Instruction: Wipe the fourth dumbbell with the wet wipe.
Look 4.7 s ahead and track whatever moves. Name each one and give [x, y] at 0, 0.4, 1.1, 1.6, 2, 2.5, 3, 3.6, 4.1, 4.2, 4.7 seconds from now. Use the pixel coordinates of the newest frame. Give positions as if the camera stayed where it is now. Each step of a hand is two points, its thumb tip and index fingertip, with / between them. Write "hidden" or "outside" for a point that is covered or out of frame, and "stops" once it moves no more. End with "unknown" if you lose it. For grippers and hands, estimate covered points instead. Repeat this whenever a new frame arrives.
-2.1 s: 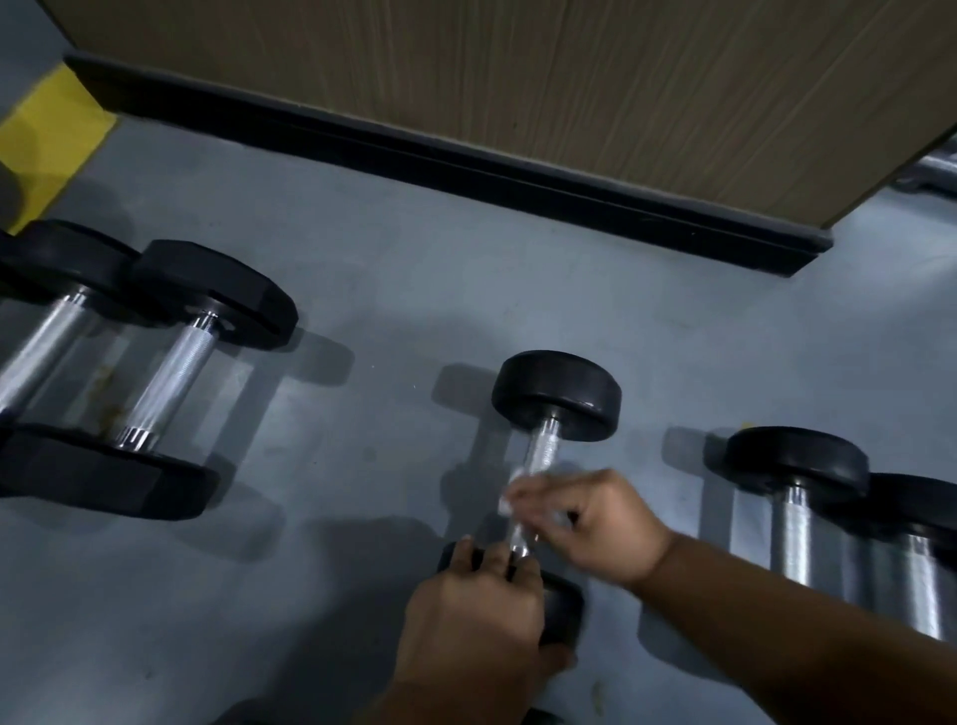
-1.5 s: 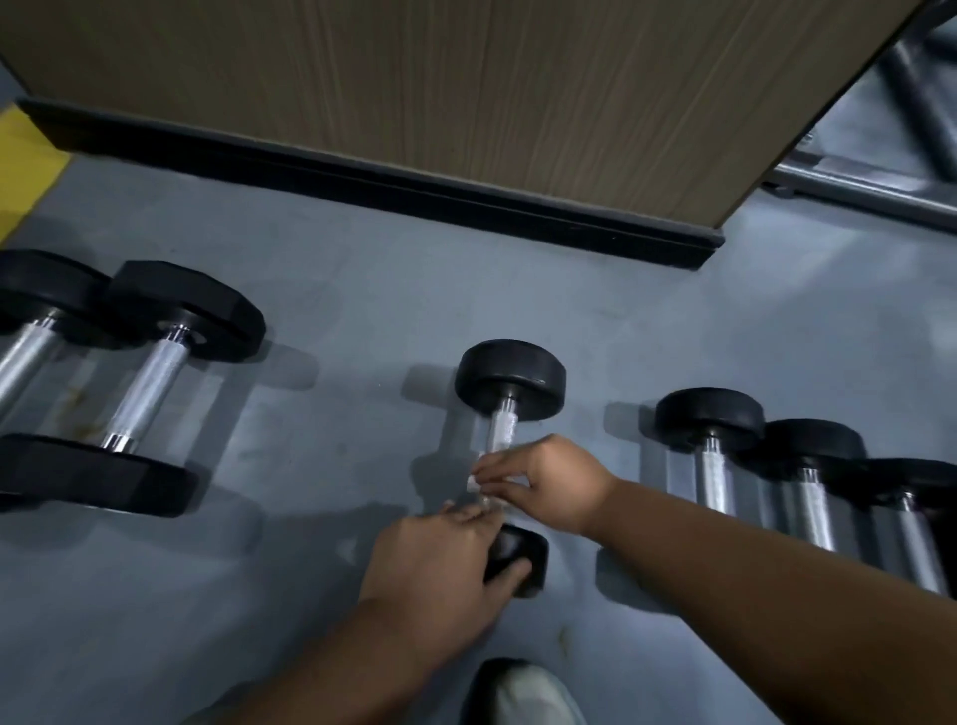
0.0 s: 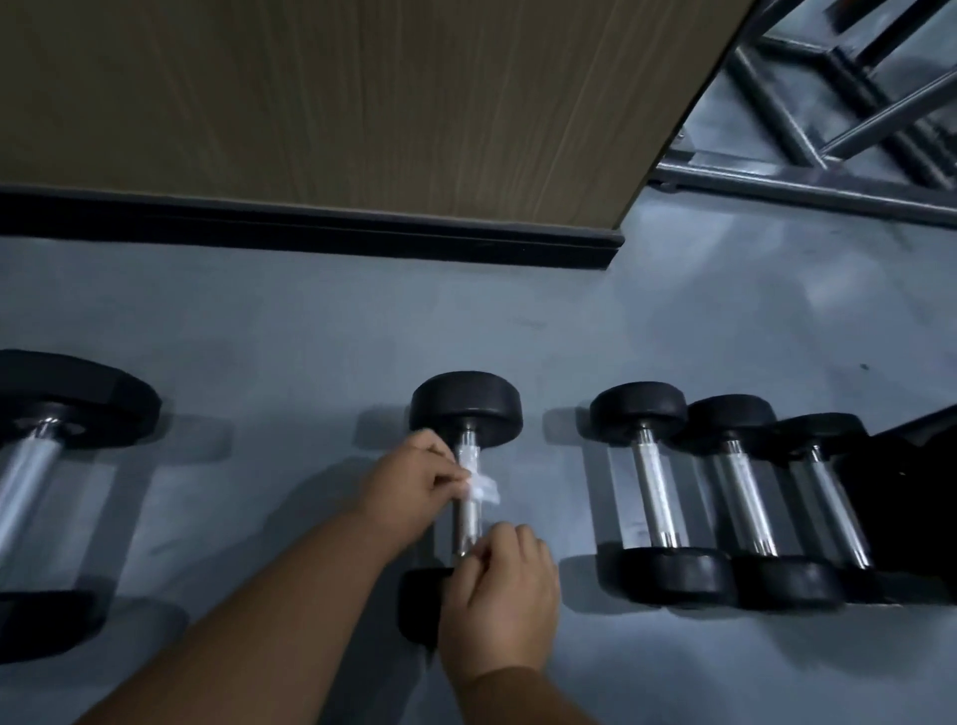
round-headed black dumbbell: [468, 501] [470, 492] [468, 492] [472, 490] [494, 495] [521, 498] [543, 498] [557, 492] [567, 492] [569, 493] [576, 493]
crumpled white wet wipe: [480, 489] [485, 511] [471, 524] [483, 519] [499, 516] [535, 506] [555, 503] [566, 501] [576, 488] [572, 468] [586, 504]
left hand: [468, 484]/[471, 476] [475, 501]/[478, 496] [459, 521]/[465, 520] [482, 510]/[477, 507] [487, 519]/[493, 501] [532, 503]/[532, 491] [530, 494]/[555, 485] [551, 493]/[533, 499] [563, 488]/[570, 482] [562, 475]/[566, 465] [572, 512]/[581, 505]
right hand: [477, 559]/[476, 571] [465, 562]/[470, 563] [475, 556]/[479, 572] [488, 550]/[483, 556] [534, 548]/[528, 566] [504, 568]/[512, 575] [541, 560]/[541, 567] [530, 550]/[535, 560] [561, 556]/[572, 564] [567, 556]/[580, 566] [587, 549]/[586, 562]

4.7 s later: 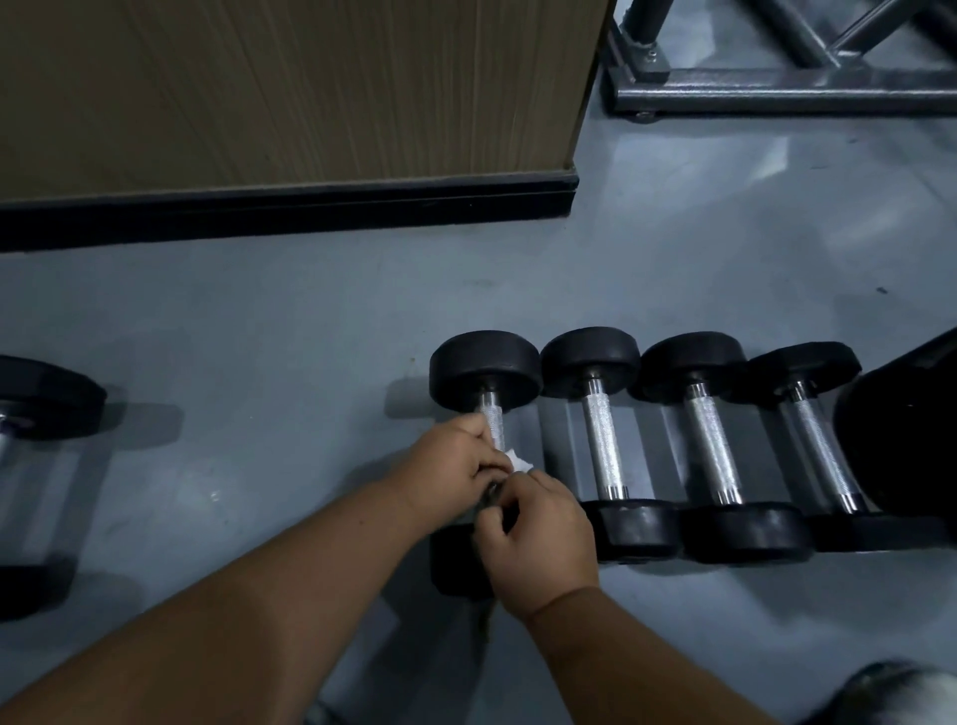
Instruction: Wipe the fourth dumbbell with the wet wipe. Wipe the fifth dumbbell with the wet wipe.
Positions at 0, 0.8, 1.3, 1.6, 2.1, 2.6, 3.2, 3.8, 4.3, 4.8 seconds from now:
round-headed black dumbbell: [495, 453] [470, 456] [470, 456] [470, 456] hidden hidden hidden hidden hidden hidden
black dumbbell with faceted heads: [15, 441] [15, 441] [15, 441] [15, 441] [15, 441] [36, 485] [52, 487] [57, 483] [53, 485] [69, 479]
crumpled white wet wipe: [516, 463] [8, 428] hidden outside outside outside outside outside outside outside
left hand: [501, 472]/[510, 466] outside/[17, 436] unknown
right hand: [493, 509]/[502, 522] outside unknown

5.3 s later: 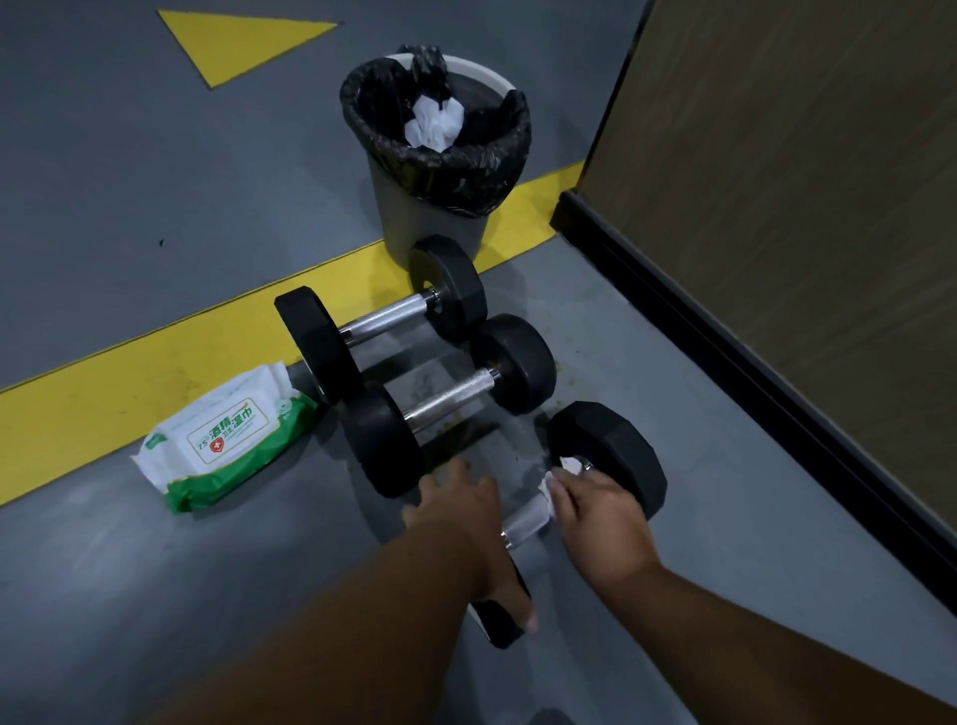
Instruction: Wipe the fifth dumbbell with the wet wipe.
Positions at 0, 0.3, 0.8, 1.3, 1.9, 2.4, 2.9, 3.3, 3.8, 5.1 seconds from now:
black dumbbell with faceted heads: [538, 511] [542, 506] [544, 509] [543, 507] [546, 505] [544, 507] [543, 508] [542, 508] [551, 510] [570, 534]
crumpled white wet wipe: [556, 478] [572, 469] [536, 496] [541, 493] [519, 505] [533, 498] [569, 474] [555, 483] [541, 495] [585, 511]
left hand: [532, 625]/[488, 492] [536, 622]/[495, 499] [538, 625]/[499, 504] [536, 623]/[496, 498] [538, 623]/[502, 494] [540, 620]/[502, 491] [540, 625]/[502, 488] [543, 625]/[504, 489] [542, 628]/[504, 493] [565, 652]/[533, 526]
right hand: [556, 479]/[550, 480] [567, 483]/[560, 463] [522, 521]/[513, 512] [528, 510]/[528, 488] [506, 528]/[495, 522] [523, 510]/[515, 494] [551, 484]/[544, 470] [533, 506]/[529, 485] [520, 521]/[518, 502] [562, 519]/[566, 497]

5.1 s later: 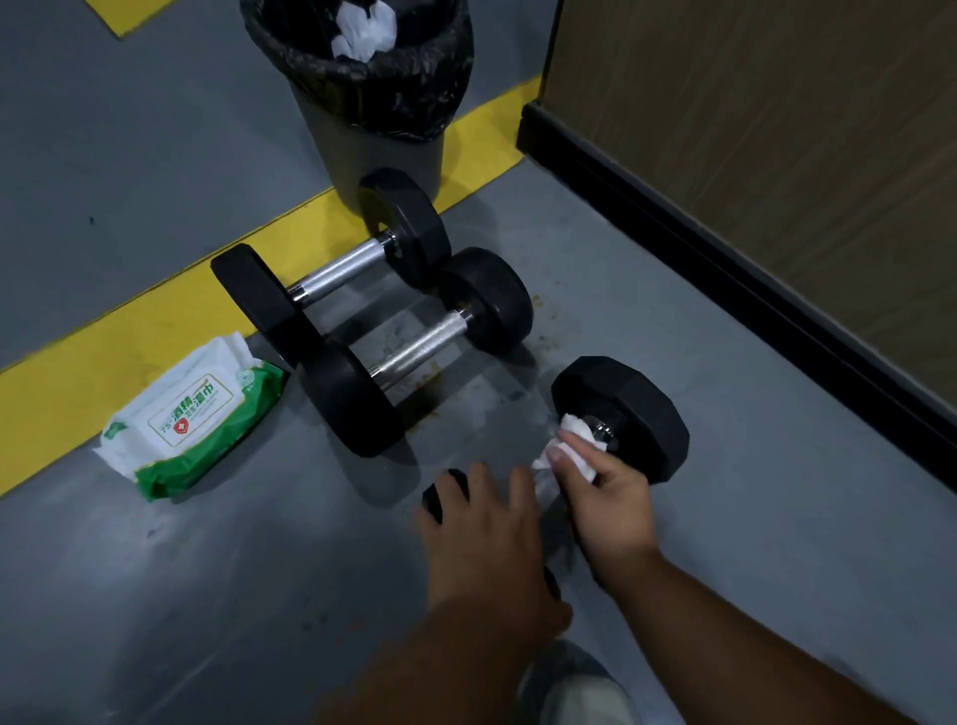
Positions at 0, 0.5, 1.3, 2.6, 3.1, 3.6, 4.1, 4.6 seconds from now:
crumpled white wet wipe: [573, 445] [546, 470] [565, 448] [518, 486] [561, 455] [528, 474] [522, 483] [568, 441]
left hand: [560, 588]/[517, 467] [565, 602]/[498, 453] [562, 602]/[502, 458] [563, 606]/[506, 484] [561, 604]/[505, 488] [565, 607]/[507, 494] stops
right hand: [549, 456]/[552, 434] [524, 490]/[523, 469] [558, 459]/[551, 439] [533, 492]/[521, 465] [564, 461]/[560, 444] [541, 476]/[528, 469] [543, 472]/[526, 464] [583, 452]/[572, 434]

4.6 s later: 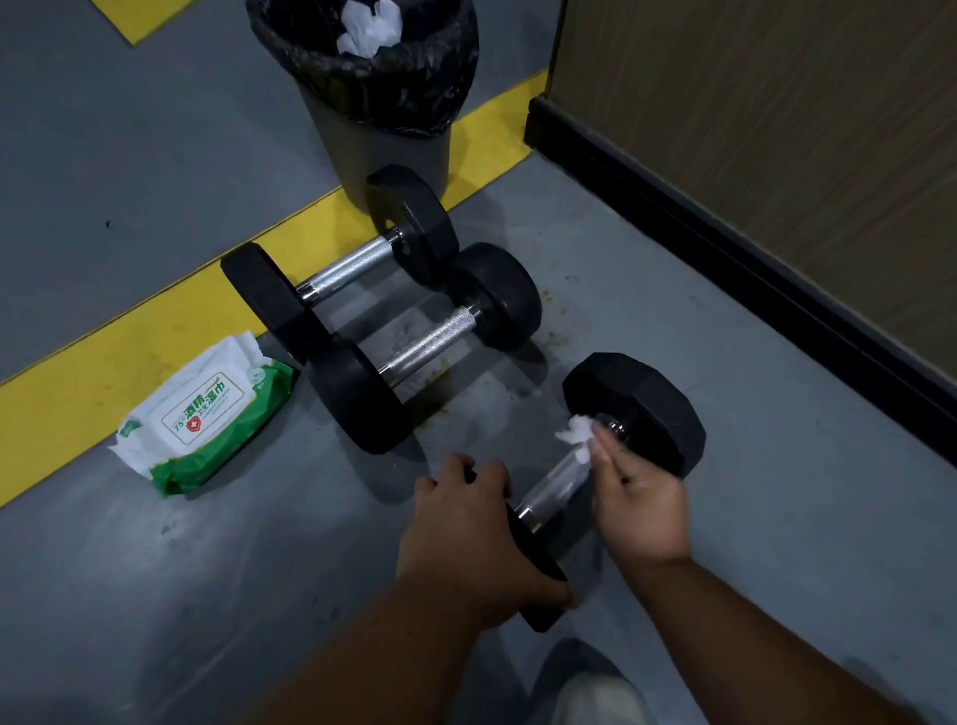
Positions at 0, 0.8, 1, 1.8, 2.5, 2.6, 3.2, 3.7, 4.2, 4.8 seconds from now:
black dumbbell with faceted heads: [565, 475] [565, 475] [560, 477] [566, 481] [595, 502] [600, 501] [595, 511] [600, 503] [596, 511] [601, 504]
crumpled white wet wipe: [579, 437] [564, 462] [566, 457] [584, 448] [608, 461] [557, 506] [602, 466] [569, 515] [614, 460] [555, 531]
left hand: [575, 602]/[517, 494] [573, 598]/[515, 496] [572, 598]/[514, 497] [572, 609]/[515, 507] [627, 652]/[559, 563] [616, 639]/[553, 538] [610, 658]/[547, 509] [612, 655]/[548, 519] [608, 658]/[547, 525] [611, 655]/[554, 513]
right hand: [594, 448]/[583, 430] [570, 480]/[556, 444] [587, 464]/[571, 434] [577, 465]/[595, 491] [616, 477]/[616, 458] [580, 508]/[574, 491] [615, 474]/[610, 458] [580, 520]/[575, 521] [628, 469]/[626, 467] [573, 544]/[561, 526]

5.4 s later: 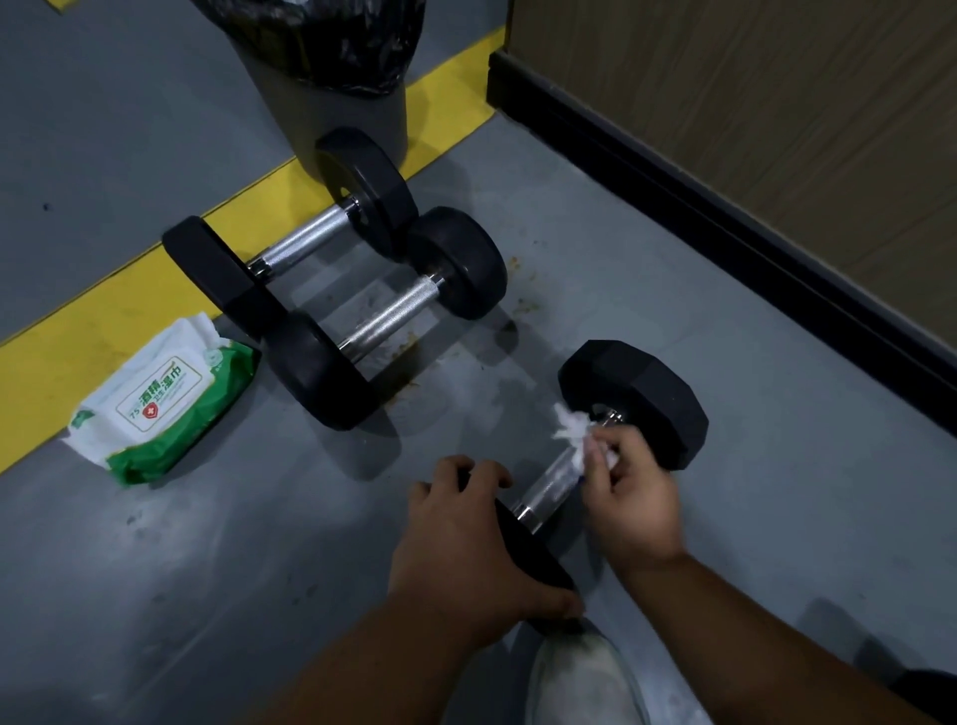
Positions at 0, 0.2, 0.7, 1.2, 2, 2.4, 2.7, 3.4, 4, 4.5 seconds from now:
black dumbbell with faceted heads: [562, 474] [568, 467] [583, 490] [601, 503] [611, 509] [610, 506] [610, 509] [600, 511] [598, 514] [605, 518]
crumpled white wet wipe: [577, 435] [534, 492] [589, 448] [579, 482] [561, 544] [562, 518] [563, 504] [610, 458] [604, 460] [603, 471]
left hand: [579, 617]/[519, 478] [577, 619]/[517, 480] [611, 643]/[545, 519] [612, 620]/[547, 508] [621, 682]/[563, 520] [623, 676]/[569, 514] [618, 676]/[571, 506] [616, 670]/[565, 495] stops
right hand: [588, 443]/[584, 443] [557, 486]/[551, 478] [601, 450]/[599, 451] [570, 515]/[567, 514] [576, 547]/[562, 541] [572, 523]/[564, 519] [583, 508]/[583, 510] [622, 468]/[617, 472] [611, 471]/[615, 455] [603, 488]/[604, 482]

